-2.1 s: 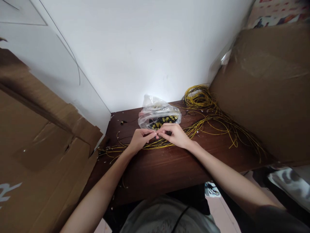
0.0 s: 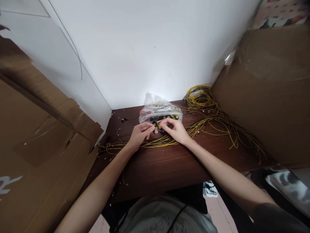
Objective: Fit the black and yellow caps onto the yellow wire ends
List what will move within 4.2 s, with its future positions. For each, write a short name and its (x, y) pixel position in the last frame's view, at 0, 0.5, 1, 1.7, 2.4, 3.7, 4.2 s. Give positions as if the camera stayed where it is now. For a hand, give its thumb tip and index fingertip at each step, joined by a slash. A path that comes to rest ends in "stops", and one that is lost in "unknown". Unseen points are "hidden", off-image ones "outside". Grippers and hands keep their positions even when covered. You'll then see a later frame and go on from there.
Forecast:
right hand: (161, 125)/(159, 126) (158, 130)/(156, 128) (158, 130)/(155, 128) (158, 129)/(156, 127) (158, 130)/(157, 133) (158, 127)/(157, 130) (159, 127)/(159, 126)

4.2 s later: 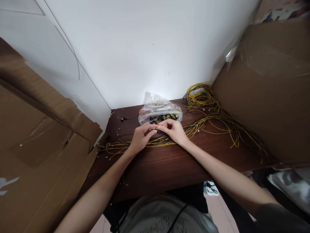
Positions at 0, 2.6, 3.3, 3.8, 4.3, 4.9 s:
black and yellow cap: (157, 127) (155, 129) (156, 129) (158, 125) (163, 121) (162, 121)
thin yellow wire: (156, 129) hidden hidden hidden (162, 123) (162, 123)
left hand: (157, 132)/(158, 127) (156, 133)/(158, 133) (156, 132)/(158, 132) (160, 126)/(161, 127) (166, 123)/(165, 120) (164, 123)/(159, 123)

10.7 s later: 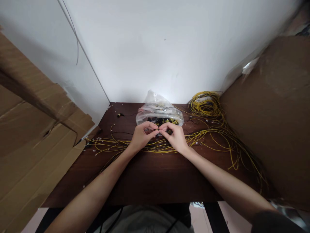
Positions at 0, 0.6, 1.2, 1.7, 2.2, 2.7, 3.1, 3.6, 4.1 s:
thin yellow wire: (160, 131) (160, 130) (160, 130) (160, 129) (160, 129) (160, 129) (161, 130) (160, 130) (159, 118)
left hand: (160, 132)/(158, 130) (159, 130)/(159, 128) (161, 133)/(162, 126) (160, 131)/(161, 125) (159, 129)/(158, 121) (159, 130)/(159, 126) (159, 130)/(160, 127) (160, 132)/(158, 126) (141, 114)/(140, 112)
right hand: (161, 130)/(159, 130) (162, 128)/(161, 127) (161, 128)/(160, 128) (161, 128)/(161, 129) (162, 128)/(160, 126) (162, 128)/(160, 128) (161, 129)/(160, 130) (160, 131)/(160, 136) (172, 124)/(174, 127)

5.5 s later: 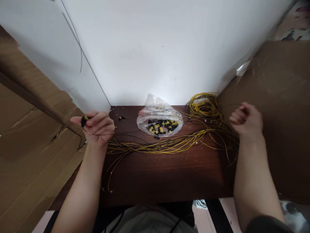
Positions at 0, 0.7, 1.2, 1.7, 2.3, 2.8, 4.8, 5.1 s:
black and yellow cap: (85, 120) (132, 146) hidden hidden (148, 127) (118, 118) (115, 118) (116, 119)
thin yellow wire: (172, 119) (179, 129) (160, 138) (154, 143) (155, 132) (166, 113) (178, 112) (178, 112)
left hand: (72, 108)/(90, 114) (130, 152)/(139, 150) (145, 147)/(147, 143) (156, 143)/(155, 141) (150, 131)/(147, 127) (125, 117)/(122, 115) (120, 118)/(117, 117) (121, 119)/(118, 118)
right hand: (241, 105)/(242, 110) (219, 115)/(219, 113) (171, 128)/(168, 124) (153, 147)/(155, 146) (160, 135)/(160, 137) (213, 105)/(210, 105) unknown

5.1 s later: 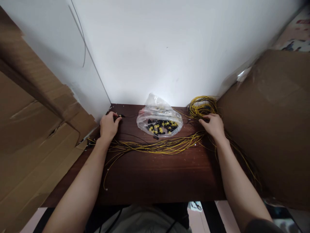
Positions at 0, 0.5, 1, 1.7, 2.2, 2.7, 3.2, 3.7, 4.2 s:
black and yellow cap: (116, 116) (117, 117) (118, 118) (118, 117) (122, 117) stops
left hand: (120, 118)/(118, 116) (121, 119)/(119, 116) (123, 119)/(121, 115) (119, 120)/(120, 113) (120, 120)/(122, 119) (140, 135)/(139, 136) (139, 136)/(139, 139) (140, 136)/(140, 138) (145, 138)/(143, 141)
right hand: (200, 120)/(203, 117) (204, 116)/(202, 114) (203, 115)/(201, 115) (204, 115)/(201, 114) (202, 113)/(199, 113) (188, 118)/(186, 117) (165, 136)/(161, 136) (155, 145)/(154, 145) (161, 133)/(158, 134)

